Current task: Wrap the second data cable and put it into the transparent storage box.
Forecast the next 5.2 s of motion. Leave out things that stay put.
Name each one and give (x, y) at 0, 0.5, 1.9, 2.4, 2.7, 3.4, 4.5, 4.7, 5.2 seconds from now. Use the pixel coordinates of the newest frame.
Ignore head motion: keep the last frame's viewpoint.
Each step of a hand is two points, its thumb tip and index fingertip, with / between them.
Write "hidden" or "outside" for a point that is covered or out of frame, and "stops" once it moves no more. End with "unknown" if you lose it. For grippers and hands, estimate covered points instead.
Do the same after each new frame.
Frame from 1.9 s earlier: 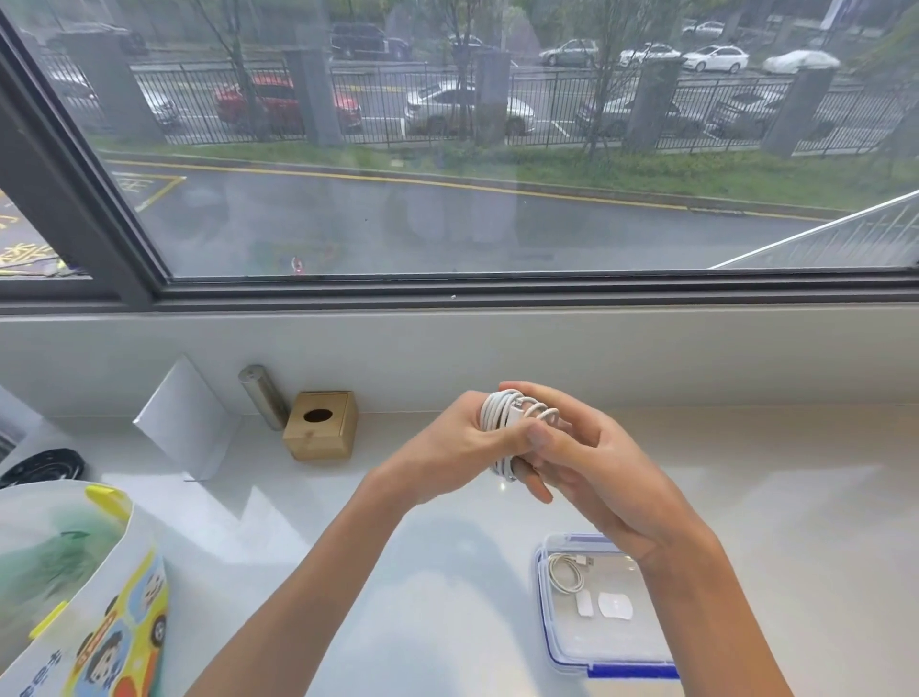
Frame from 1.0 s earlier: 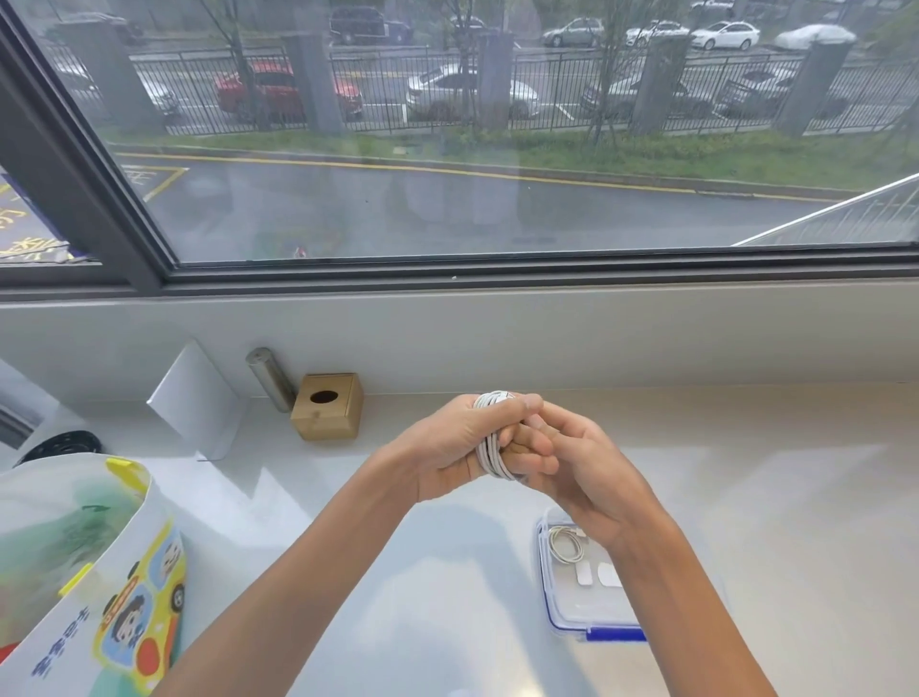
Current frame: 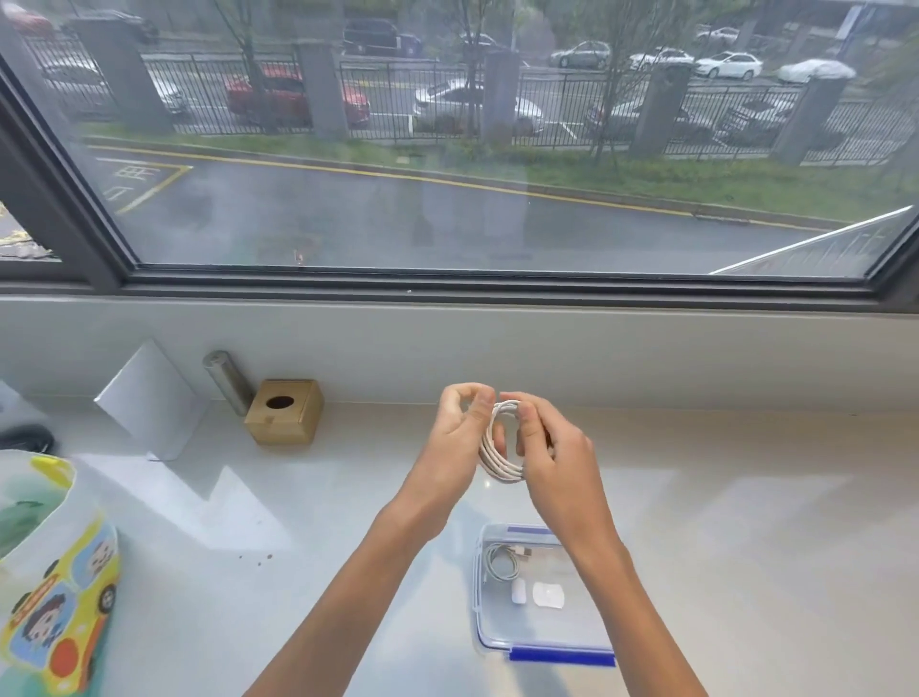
coiled white data cable: (503, 441) (561, 425) (541, 392) (563, 382) (558, 384) (565, 394) (550, 384) (549, 385) (497, 389)
left hand: (490, 387)/(496, 399) (564, 363)/(556, 370) (524, 370)/(555, 372) (526, 364)/(528, 370) (525, 355)/(542, 367) (554, 393)/(554, 337) (506, 342)/(510, 358) (527, 347)/(526, 360) (486, 350)/(484, 354)
right hand: (528, 404)/(500, 398) (588, 387)/(562, 372) (565, 356)/(557, 358) (587, 343)/(580, 347) (584, 347)/(575, 351) (584, 359)/(576, 363) (598, 349)/(590, 353) (588, 349)/(578, 355) (526, 371)/(526, 371)

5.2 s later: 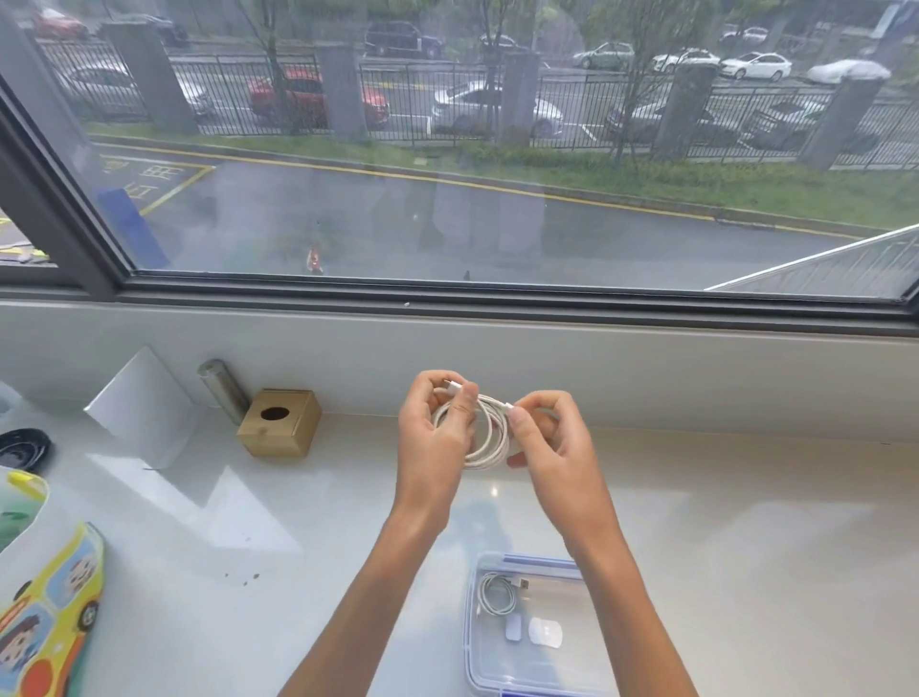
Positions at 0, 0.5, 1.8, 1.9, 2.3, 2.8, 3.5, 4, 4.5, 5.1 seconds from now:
coiled white data cable: (480, 428) (466, 429) (471, 414) (474, 406) (480, 411) (476, 423) (491, 467) (477, 439) (467, 428) (493, 436)
left hand: (469, 384)/(466, 390) (465, 391)/(467, 391) (447, 393)/(484, 383) (443, 385)/(480, 365) (439, 382)/(474, 359) (448, 404)/(478, 383) (472, 421)/(508, 417) (448, 398)/(487, 399) (445, 387)/(435, 392) (465, 395)/(474, 399)
right hand: (513, 409)/(514, 410) (484, 410)/(470, 393) (491, 387)/(467, 376) (510, 377)/(491, 358) (506, 409)/(490, 397) (510, 399)/(496, 365) (460, 401)/(460, 412) (472, 435)/(464, 407) (491, 409)/(486, 387) (507, 428)/(494, 426)

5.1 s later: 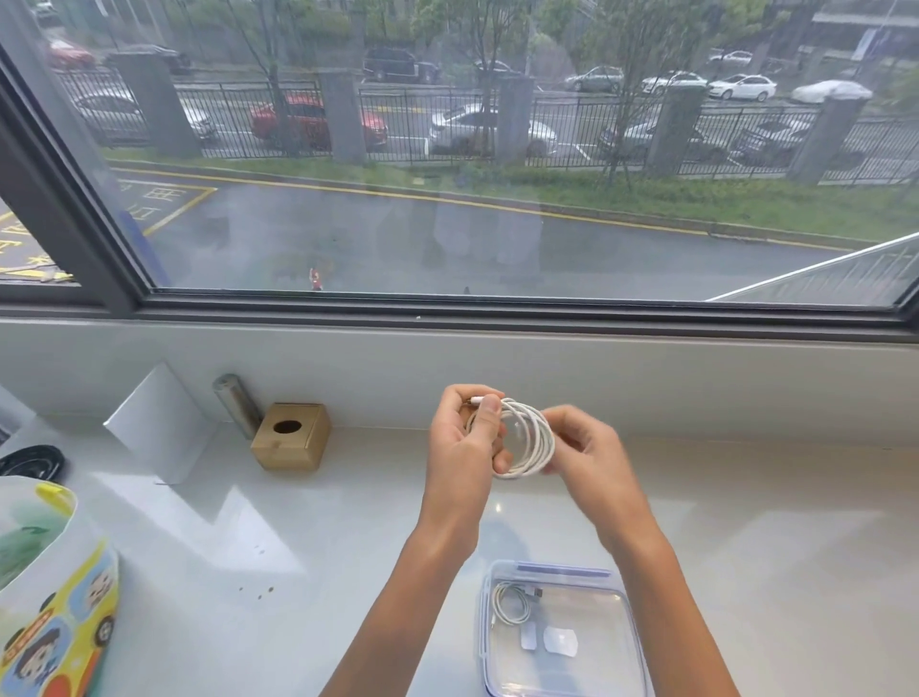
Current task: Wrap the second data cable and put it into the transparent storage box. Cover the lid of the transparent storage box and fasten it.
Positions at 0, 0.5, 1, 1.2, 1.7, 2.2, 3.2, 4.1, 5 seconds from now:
coiled white data cable: (517, 437) (502, 448) (521, 447) (516, 449) (535, 460) (564, 536) (554, 613) (390, 545) (390, 545)
transparent storage box with blue latches: (561, 634) (561, 634) (561, 634) (561, 634) (561, 634) (561, 634) (571, 632) (540, 609) (389, 562)
left hand: (491, 397)/(500, 401) (486, 414)/(491, 416) (501, 415)/(504, 421) (503, 413)/(506, 416) (511, 427)/(519, 427) (553, 542)/(538, 506) (500, 633)/(481, 601) (446, 607)/(453, 605) (323, 566)/(310, 549)
right hand: (528, 430)/(517, 428) (511, 452)/(488, 456) (520, 436)/(523, 415) (531, 435)/(529, 419) (566, 435)/(578, 413) (586, 538)/(585, 519) (566, 610)/(570, 597) (632, 623)/(623, 601) (465, 571)/(471, 554)

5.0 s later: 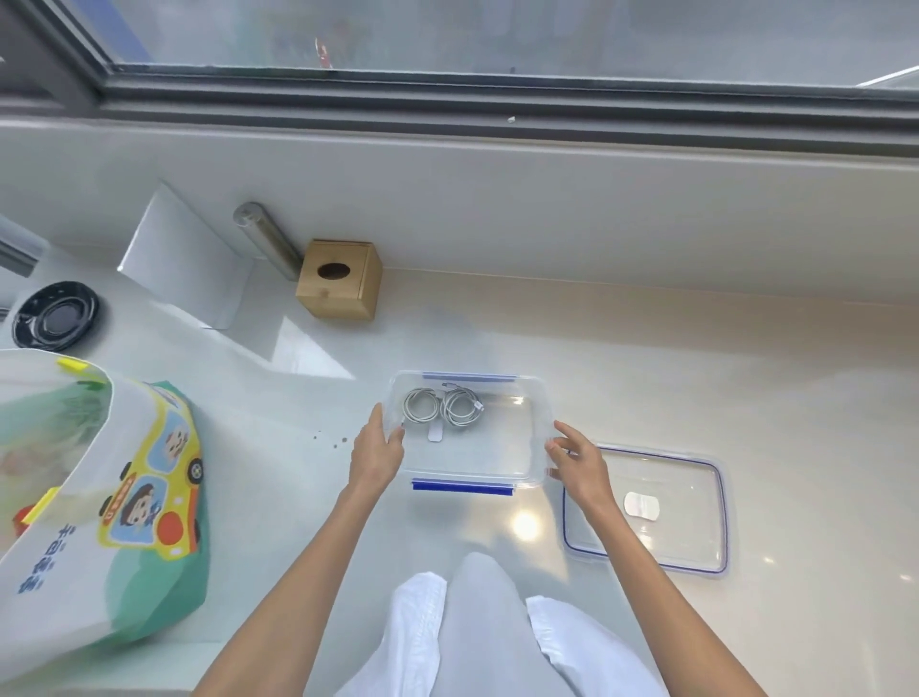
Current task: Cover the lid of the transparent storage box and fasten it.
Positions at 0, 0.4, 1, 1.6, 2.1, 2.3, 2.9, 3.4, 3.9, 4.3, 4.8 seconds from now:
transparent storage box with blue latches: (467, 430) (468, 436) (468, 436) (468, 436) (468, 436) (468, 436) (468, 436) (595, 478) (662, 466) (715, 485) (719, 487)
transparent lid with blue rim: (643, 507) (641, 506) (633, 504) (715, 457) (565, 392) (498, 398) (472, 427) (595, 471) (653, 455) (703, 475) (702, 475)
left hand: (398, 432)/(380, 410) (576, 508)/(585, 511) (581, 508)/(570, 488) (618, 409)/(631, 444) (454, 402)/(453, 341) (396, 405)/(385, 358) (386, 430)/(387, 394) (513, 469)/(510, 436) (593, 493)/(569, 459) (748, 588)/(745, 584) (680, 496)/(641, 471)
right hand: (552, 444)/(555, 425) (715, 504)/(706, 496) (745, 527)/(735, 514) (834, 514)/(820, 494) (708, 413)/(729, 376) (596, 408)/(614, 377) (547, 427)/(556, 404) (682, 478)/(686, 456) (746, 438)/(740, 412) (726, 423)/(689, 384) (778, 501)/(778, 488)

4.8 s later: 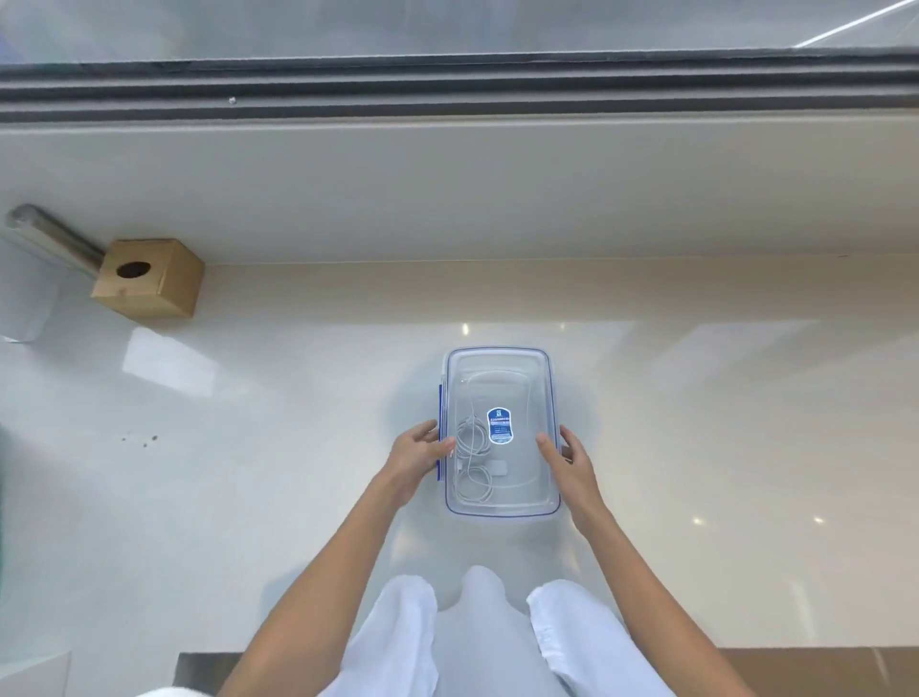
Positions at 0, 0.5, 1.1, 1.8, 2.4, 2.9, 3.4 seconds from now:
transparent storage box with blue latches: (500, 434) (502, 431) (501, 429) (487, 429) (500, 371) (501, 347) (499, 346)
transparent lid with blue rim: (500, 427) (502, 424) (502, 422) (489, 422) (501, 365) (502, 340) (499, 337)
left hand: (455, 445)/(436, 429) (461, 437)/(458, 431) (457, 442)/(453, 438) (479, 479)/(469, 499) (491, 410)/(463, 371) (486, 379)/(464, 336) (479, 370)/(467, 340)
right hand: (540, 438)/(555, 429) (540, 436)/(544, 431) (546, 435)/(566, 426) (516, 380)/(512, 361) (542, 385)/(544, 354) (530, 368)/(535, 342) (532, 371)/(528, 347)

